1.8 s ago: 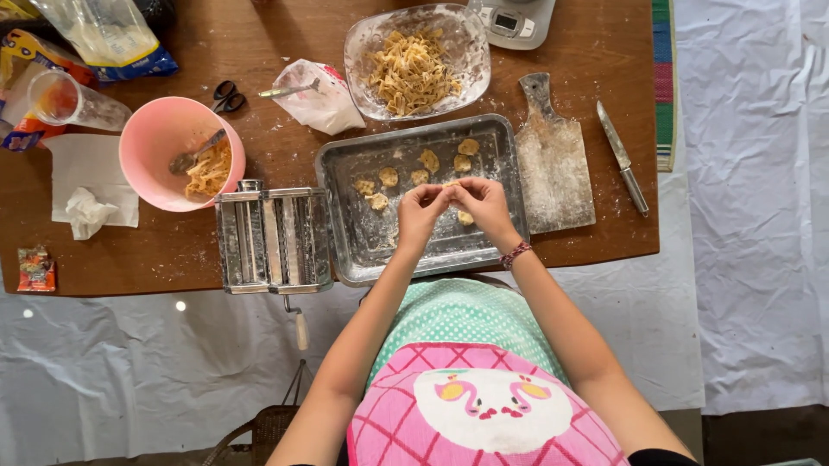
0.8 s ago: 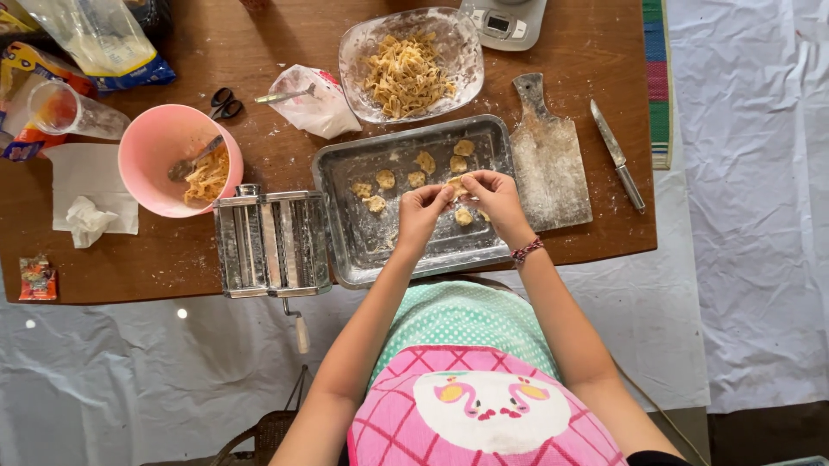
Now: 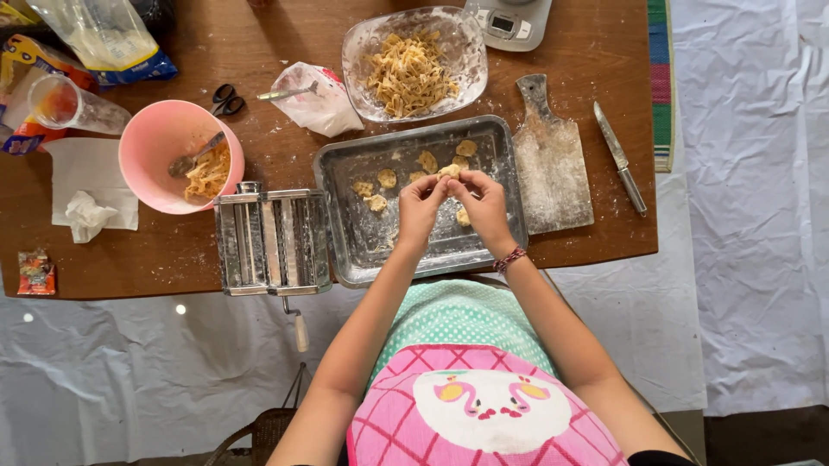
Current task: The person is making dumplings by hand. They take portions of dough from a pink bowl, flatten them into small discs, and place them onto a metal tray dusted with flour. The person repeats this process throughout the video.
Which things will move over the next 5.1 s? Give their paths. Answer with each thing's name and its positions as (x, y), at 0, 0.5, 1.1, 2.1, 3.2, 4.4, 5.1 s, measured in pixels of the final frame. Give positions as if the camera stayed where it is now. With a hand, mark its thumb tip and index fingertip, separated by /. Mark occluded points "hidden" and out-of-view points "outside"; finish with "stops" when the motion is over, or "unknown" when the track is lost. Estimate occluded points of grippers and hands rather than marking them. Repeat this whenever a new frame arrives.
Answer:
lump of yellow dough: hidden hidden hidden hidden (216, 180) (198, 189) (193, 195)
left hand: (452, 176)/(453, 174) (451, 171)/(453, 174) (452, 175)/(452, 176) (401, 182)/(401, 174) (221, 173)/(200, 186) (203, 193)/(202, 197) (176, 196)/(177, 200)
right hand: (447, 180)/(451, 171) (466, 172)/(454, 167) (450, 175)/(453, 163) (459, 185)/(453, 175) (232, 168)/(215, 155) (203, 198)/(200, 191) (225, 192)/(221, 188)

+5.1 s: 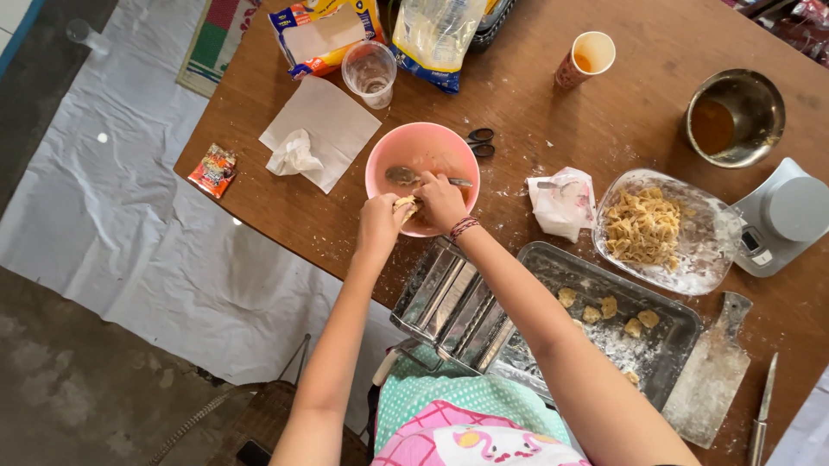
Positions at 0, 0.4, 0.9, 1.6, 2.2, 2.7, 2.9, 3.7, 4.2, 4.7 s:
lump of yellow dough: (405, 202) (400, 203) (399, 198) (435, 222) (557, 297) (628, 356) (647, 373) (656, 374) (581, 348) (561, 354)
small dough disc: hidden hidden hidden hidden hidden hidden hidden hidden (682, 374) (620, 352)
left hand: (408, 207)/(402, 208) (407, 198)/(397, 205) (406, 191)/(404, 197) (433, 212)/(435, 212) (562, 288)/(561, 276) (627, 339)/(619, 330) (655, 365)/(641, 352) (664, 387)/(668, 379) (597, 339)/(581, 334) (576, 344)/(574, 327)
right hand: (421, 207)/(421, 203) (422, 215)/(413, 179) (411, 215)/(408, 209) (437, 234)/(438, 224) (568, 316)/(573, 304) (651, 390)/(663, 373) (659, 404)/(671, 391) (672, 398)/(671, 391) (689, 376)/(691, 361) (627, 354)/(627, 342)

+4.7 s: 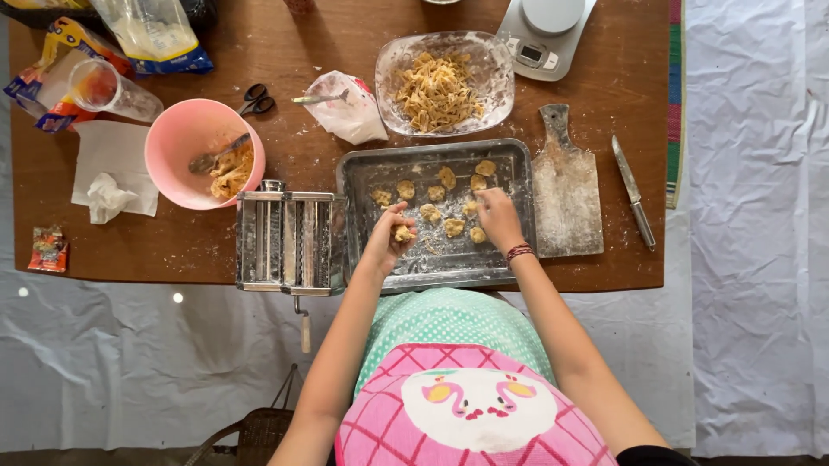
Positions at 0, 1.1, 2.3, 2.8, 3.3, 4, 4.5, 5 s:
lump of yellow dough: (404, 233) (434, 205) (450, 204) (445, 202) (448, 207) (451, 202) stops
small dough disc: (471, 207) (462, 198) (478, 200) (472, 195) (477, 202) (465, 257) stops
left hand: (406, 217)/(406, 205) (467, 199)/(462, 195) (477, 194)/(476, 200) (483, 205)/(477, 196) (479, 205)/(475, 200) (460, 205)/(454, 190) (466, 201)/(461, 193) (472, 202)/(462, 190)
right hand: (478, 205)/(471, 195) (466, 203)/(465, 189) (482, 189)/(479, 192) (476, 204)/(474, 191) (488, 191)/(478, 196) (463, 252)/(466, 251) (455, 218)/(459, 199) (460, 211)/(462, 205)

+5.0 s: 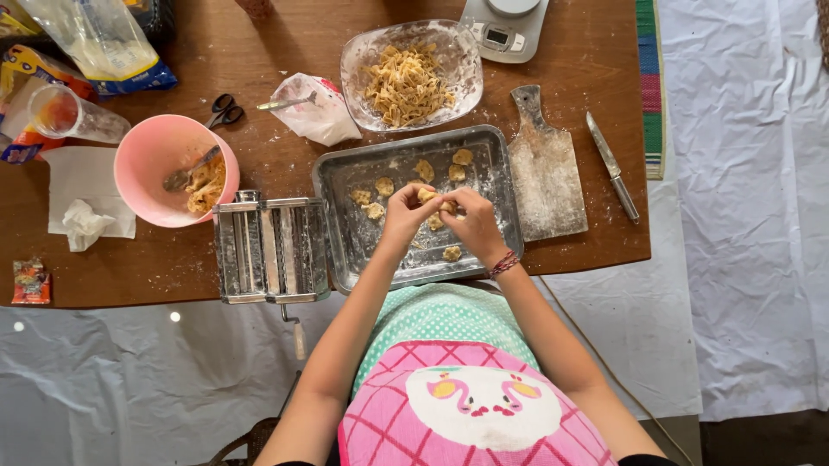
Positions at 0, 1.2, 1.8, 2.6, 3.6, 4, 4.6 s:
lump of yellow dough: (426, 195) (395, 216) (414, 200) (419, 196) (415, 207) (429, 209) (453, 214)
small dough disc: (447, 206) (464, 202) (434, 192) (445, 191) (468, 234) (479, 245) hidden
left hand: (447, 200)/(437, 188) (396, 190)/(406, 206) (438, 190)/(436, 183) (447, 198)/(443, 191) (410, 199)/(421, 190) (442, 200)/(436, 194) (463, 206)/(461, 201)
right hand: (438, 209)/(438, 203) (460, 208)/(461, 198) (437, 200)/(438, 183) (457, 190)/(445, 176) (469, 236)/(467, 231) (484, 242)/(487, 242) (450, 219)/(453, 208)

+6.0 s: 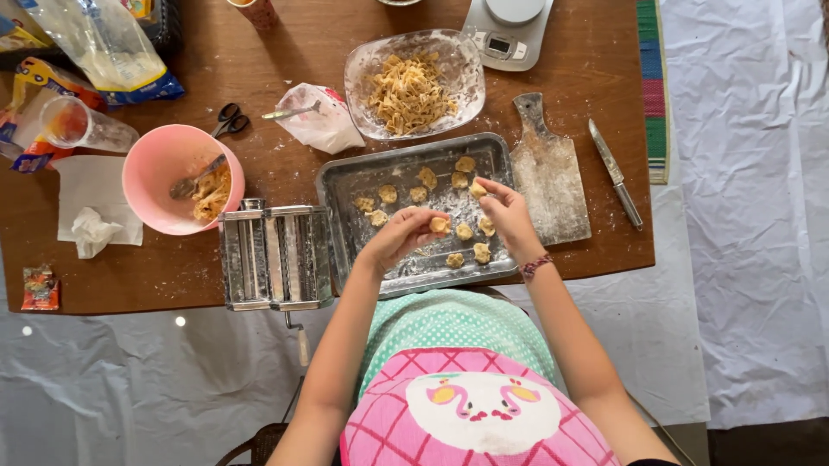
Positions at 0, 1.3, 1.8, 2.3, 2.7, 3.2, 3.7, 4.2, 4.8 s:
lump of yellow dough: (439, 225) hidden hidden hidden hidden hidden (425, 209) (478, 190) (455, 206)
small dough disc: (478, 189) (436, 206) (448, 201) (442, 198) (442, 202) (483, 186) (488, 181) stops
left hand: (430, 212)/(445, 216) (447, 208)/(443, 205) (450, 199)/(446, 203) (438, 194)/(446, 208) (452, 215)/(445, 208) (424, 225)/(429, 202) (428, 205)/(413, 186) (418, 206)/(422, 199) (416, 206)/(424, 202)
right hand: (480, 201)/(479, 181) (434, 207)/(434, 197) (461, 195)/(453, 181) (439, 194)/(439, 193) (441, 203)/(444, 200) (483, 187)/(484, 179) (427, 222)/(426, 204) (472, 197)/(469, 187) (453, 211)/(454, 205)

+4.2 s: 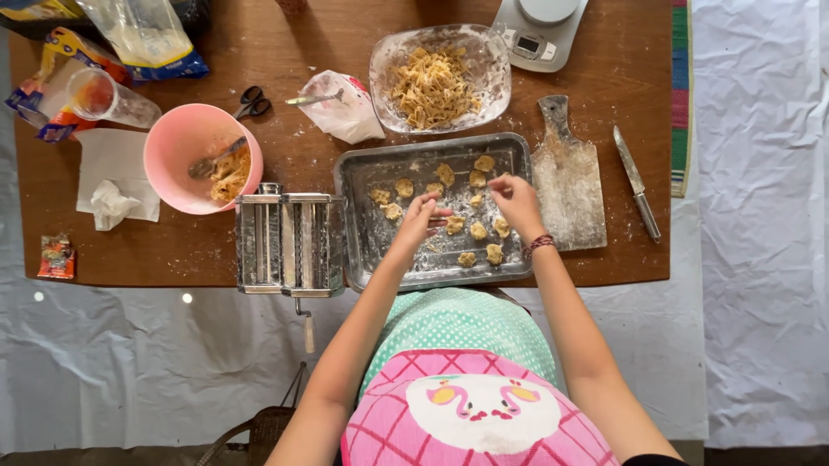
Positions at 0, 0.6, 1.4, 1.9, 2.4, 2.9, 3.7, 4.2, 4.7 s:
lump of yellow dough: (495, 189) (470, 203) (453, 209) (452, 202) (471, 192) (488, 197) (427, 181) hidden hidden
left hand: (433, 201)/(438, 194) (432, 200)/(440, 197) (453, 209)/(459, 196) (452, 200)/(458, 203) (419, 207)/(420, 201) (410, 205)/(413, 199) (374, 212)/(385, 212) (209, 175)/(208, 182) (257, 187)/(232, 178)
right hand: (488, 196)/(486, 185) (467, 208)/(469, 202) (451, 212)/(454, 202) (450, 208)/(454, 187) (479, 191)/(475, 178) (485, 201)/(478, 193) (427, 184)/(431, 178) (307, 158)/(298, 149) (238, 166)/(236, 164)

